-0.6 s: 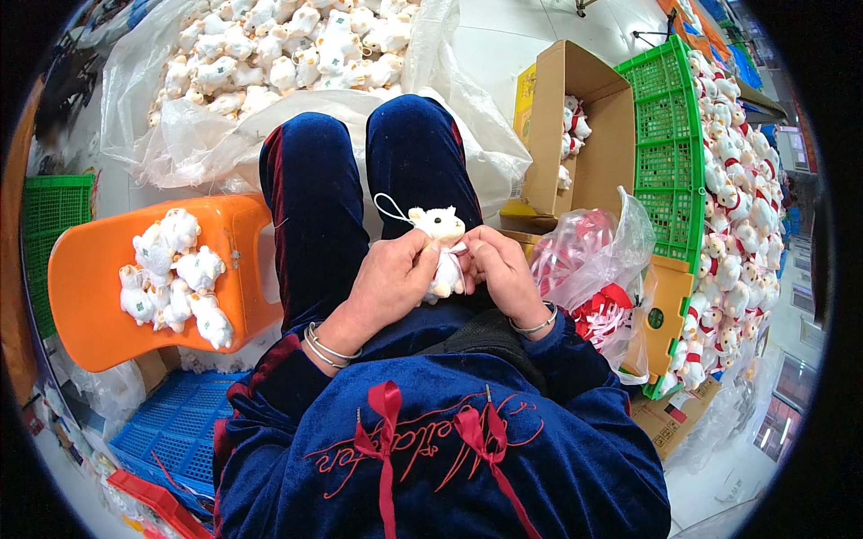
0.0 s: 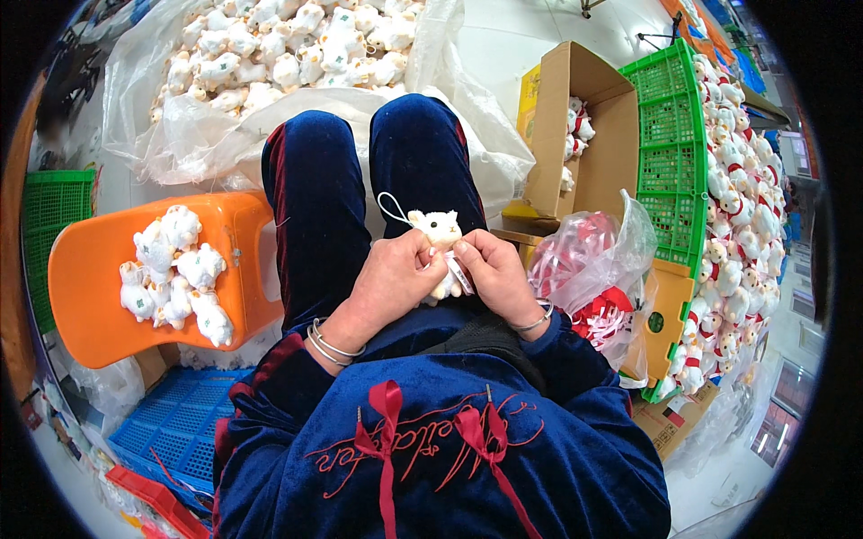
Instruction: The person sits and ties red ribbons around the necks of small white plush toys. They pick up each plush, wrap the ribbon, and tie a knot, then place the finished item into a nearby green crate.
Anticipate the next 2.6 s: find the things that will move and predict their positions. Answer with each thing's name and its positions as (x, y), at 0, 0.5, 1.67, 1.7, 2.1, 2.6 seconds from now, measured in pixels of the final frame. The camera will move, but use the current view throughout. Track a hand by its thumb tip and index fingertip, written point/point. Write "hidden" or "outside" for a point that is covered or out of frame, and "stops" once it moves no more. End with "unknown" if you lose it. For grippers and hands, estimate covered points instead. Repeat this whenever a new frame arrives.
left hand: (439, 255)/(423, 264) (437, 259)/(424, 264) (428, 246)/(430, 264) (428, 245)/(430, 264) (431, 249)/(426, 269) (422, 274)/(408, 243)
right hand: (456, 244)/(452, 257) (453, 252)/(447, 260) (461, 242)/(452, 262) (459, 243)/(451, 262) (454, 249)/(456, 266) (485, 229)/(467, 249)

